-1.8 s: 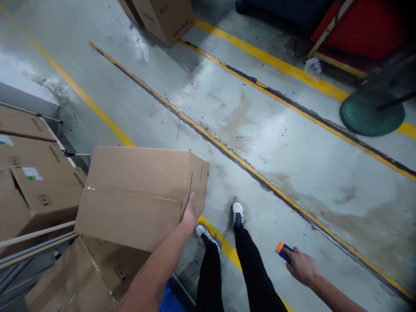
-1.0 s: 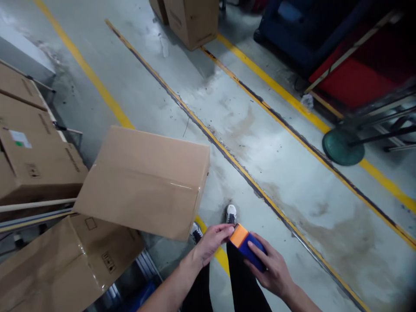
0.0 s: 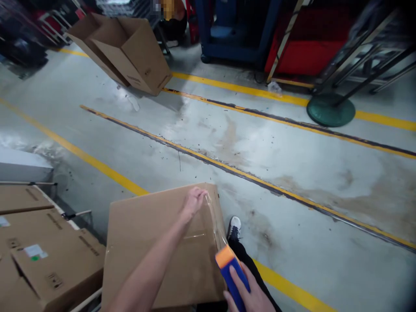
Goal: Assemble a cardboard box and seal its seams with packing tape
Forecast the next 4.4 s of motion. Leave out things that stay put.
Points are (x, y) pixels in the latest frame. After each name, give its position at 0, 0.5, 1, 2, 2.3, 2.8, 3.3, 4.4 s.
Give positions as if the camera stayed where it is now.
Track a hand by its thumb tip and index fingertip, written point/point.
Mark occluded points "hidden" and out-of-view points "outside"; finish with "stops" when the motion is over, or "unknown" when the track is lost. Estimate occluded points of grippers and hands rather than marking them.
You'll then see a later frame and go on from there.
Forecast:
brown cardboard box: (164, 247) (164, 247) (164, 247) (164, 242) (164, 238) (163, 235) (163, 234) (160, 230)
blue and orange tape dispenser: (234, 283) (218, 250) (217, 250) (227, 295) outside outside outside hidden
left hand: (206, 194)/(209, 197) (207, 182)/(209, 183) stops

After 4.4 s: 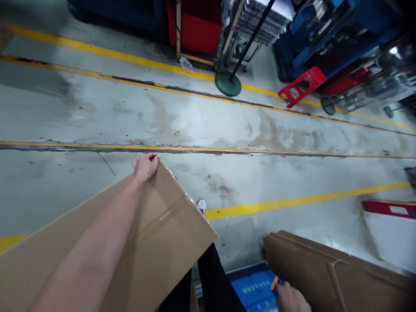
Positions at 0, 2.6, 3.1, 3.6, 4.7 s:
brown cardboard box: (120, 247) (142, 235) (133, 225) (157, 221) (148, 216)
blue and orange tape dispenser: hidden (180, 263) (180, 263) (192, 193) outside
yellow packing tape roll: hidden (189, 251) (189, 251) (201, 186) (111, 303)

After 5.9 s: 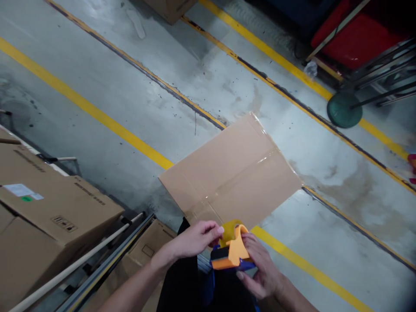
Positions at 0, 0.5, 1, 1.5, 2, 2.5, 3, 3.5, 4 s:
blue and orange tape dispenser: (234, 255) (225, 255) (217, 239) (210, 227) (225, 209) (234, 204) stops
yellow packing tape roll: (232, 234) (224, 236) (212, 239) (200, 241) (213, 229) (211, 228) (202, 251) (199, 251) (198, 250)
left hand: (226, 230)/(220, 241) (213, 233)/(214, 241) (161, 196)/(164, 198) (153, 176)/(157, 175) (159, 176)/(161, 176) (157, 174)/(160, 174) (154, 180)/(156, 178) stops
right hand: (241, 274)/(237, 259) (227, 268)/(233, 266) unknown

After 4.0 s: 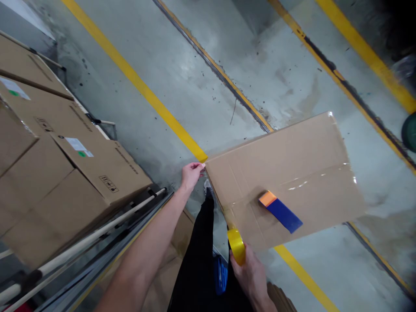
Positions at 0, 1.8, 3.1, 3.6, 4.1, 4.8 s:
yellow packing tape roll: (237, 246) (228, 231) (257, 278) (251, 266) stops
left hand: (205, 164)/(203, 165) (208, 165)/(203, 168) (214, 169)/(209, 173) (214, 168)/(209, 171) (217, 169)/(212, 171) (207, 165)/(214, 171)
right hand: (233, 252)/(241, 245) (226, 234)/(234, 233) (263, 274)/(258, 281) (256, 263)/(253, 269) (255, 260)/(250, 264) (256, 260)/(250, 263)

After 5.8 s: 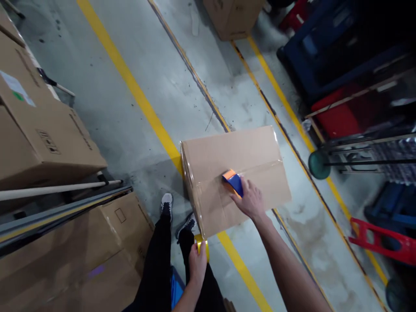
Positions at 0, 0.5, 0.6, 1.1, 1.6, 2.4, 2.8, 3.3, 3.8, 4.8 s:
blue and orange tape dispenser: (233, 183) (222, 254) (220, 252) (215, 249) (226, 257) (236, 195) stops
yellow packing tape roll: (202, 246) (200, 248) (199, 246) (199, 249) (198, 252) (196, 253) (199, 275) outside outside outside
left hand: (204, 240)/(204, 246) (202, 244)/(203, 249) (202, 244)/(203, 249) (202, 247)/(203, 249) (202, 247)/(203, 249) (199, 249)/(199, 252) (209, 286)/(203, 273) outside outside unknown
right hand: (234, 193)/(245, 177) (224, 261)/(224, 248) (222, 258)/(222, 245) (218, 257)/(219, 244) (229, 260)/(230, 250) (228, 222)/(241, 208) (220, 281)/(215, 263) outside outside unknown

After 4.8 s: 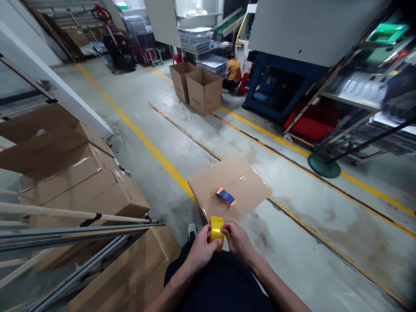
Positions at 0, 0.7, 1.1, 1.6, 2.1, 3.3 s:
yellow packing tape roll: (216, 230) (210, 227) (211, 226) (213, 223) (215, 219) (211, 218)
left hand: (222, 242)/(219, 228) (217, 240)/(214, 223) (217, 240)/(216, 223) (218, 237)/(217, 221) (220, 231)/(218, 217) (214, 230)/(215, 218)
right hand: (225, 230)/(223, 232) (219, 234)/(215, 231) (220, 230)/(217, 232) (221, 225)/(217, 226) (222, 223)/(218, 221) (218, 218)/(215, 221)

